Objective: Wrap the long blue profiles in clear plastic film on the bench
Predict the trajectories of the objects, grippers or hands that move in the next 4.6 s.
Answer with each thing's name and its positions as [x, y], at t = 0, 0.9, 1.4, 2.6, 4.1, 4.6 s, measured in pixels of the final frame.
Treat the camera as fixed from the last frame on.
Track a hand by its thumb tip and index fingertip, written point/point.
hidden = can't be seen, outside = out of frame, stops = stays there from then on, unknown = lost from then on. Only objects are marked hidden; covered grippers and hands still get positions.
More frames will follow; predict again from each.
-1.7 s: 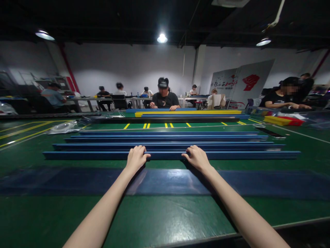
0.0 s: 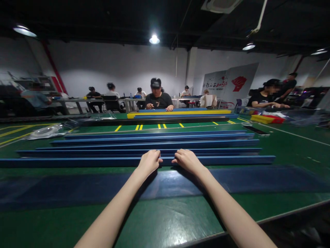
long blue channel profile: [144, 158] [129, 158] [118, 159] [112, 157] [117, 158] [127, 156]
left hand: [160, 159]/[159, 160] [149, 159]/[148, 157] [159, 161]/[159, 161] [169, 158]/[167, 157] [173, 163]/[172, 156] [173, 163]/[173, 157]
right hand: [173, 161]/[178, 160] [186, 157]/[187, 159] [170, 160]/[173, 161] [185, 156]/[187, 158] [184, 159]/[186, 160] [183, 159]/[185, 161]

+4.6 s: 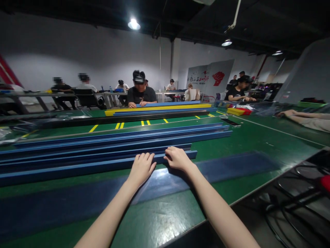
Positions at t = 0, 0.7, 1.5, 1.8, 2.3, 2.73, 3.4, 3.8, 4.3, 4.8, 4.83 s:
long blue channel profile: [99, 163] [96, 165] [90, 166] [89, 166] [88, 166] [87, 166] stops
clear plastic film sheet: [150, 186] [150, 186] [150, 186] [150, 186] [146, 184] [145, 181] [144, 175] [145, 165] [145, 154] stops
left hand: [154, 162]/[154, 156] [154, 163]/[155, 155] [161, 169]/[156, 169] [161, 167]/[156, 167] [161, 164]/[154, 167] [160, 160]/[153, 165] [152, 155]/[150, 153] [163, 168]/[164, 156] [154, 161]/[156, 150] stops
right hand: [165, 158]/[167, 158] [164, 158]/[167, 158] [169, 156]/[172, 156] [169, 156]/[172, 157] [168, 156]/[172, 156] [165, 154]/[170, 155] [161, 152]/[162, 155] [176, 143]/[177, 145] [188, 140]/[188, 140] [175, 145]/[177, 147] [175, 145]/[177, 147]

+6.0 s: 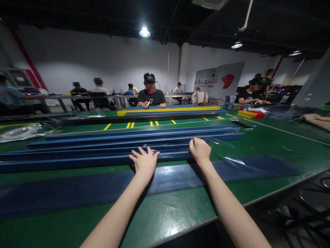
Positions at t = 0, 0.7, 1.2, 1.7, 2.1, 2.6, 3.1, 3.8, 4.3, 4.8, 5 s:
clear plastic film sheet: [147, 152] [142, 152] [140, 153] [131, 153] [130, 153] [129, 153] [121, 154] [120, 153] [118, 153] [112, 154] [112, 154]
left hand: [157, 153]/[147, 148] [172, 163]/[172, 151] [170, 160]/[170, 152] [164, 152]/[159, 156] [166, 156]/[166, 153] [170, 160]/[171, 153] [162, 151]/[159, 155] [169, 159]/[169, 152] [169, 157]/[169, 153] [161, 152]/[157, 156] [164, 154]/[160, 154]
right hand: [193, 140]/[193, 144] [180, 148]/[181, 149] [180, 146]/[181, 150] [191, 143]/[191, 146] [187, 145]/[188, 148] [180, 150]/[177, 149] [189, 147]/[185, 147] [185, 149]/[180, 148] [180, 147]/[179, 148] [190, 147]/[186, 147] [187, 148]/[184, 148]

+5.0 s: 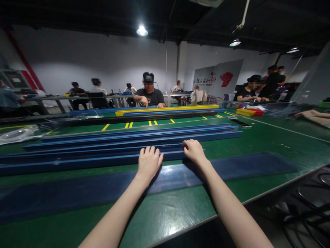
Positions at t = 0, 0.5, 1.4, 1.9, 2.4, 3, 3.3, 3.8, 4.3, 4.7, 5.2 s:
long blue channel profile: [103, 158] [103, 158] [103, 158] [107, 158] stops
left hand: [163, 154]/[159, 153] [169, 158]/[169, 152] [166, 158]/[166, 152] [166, 158]/[168, 152] [168, 153]/[169, 155] [171, 155]/[172, 153] stops
right hand: [186, 147]/[183, 147] [182, 147]/[179, 147] [197, 140]/[193, 140] [203, 143]/[201, 147] [202, 146]/[199, 149] [202, 143]/[200, 147] [198, 141]/[201, 149] [197, 142]/[203, 151] [198, 144]/[201, 149] stops

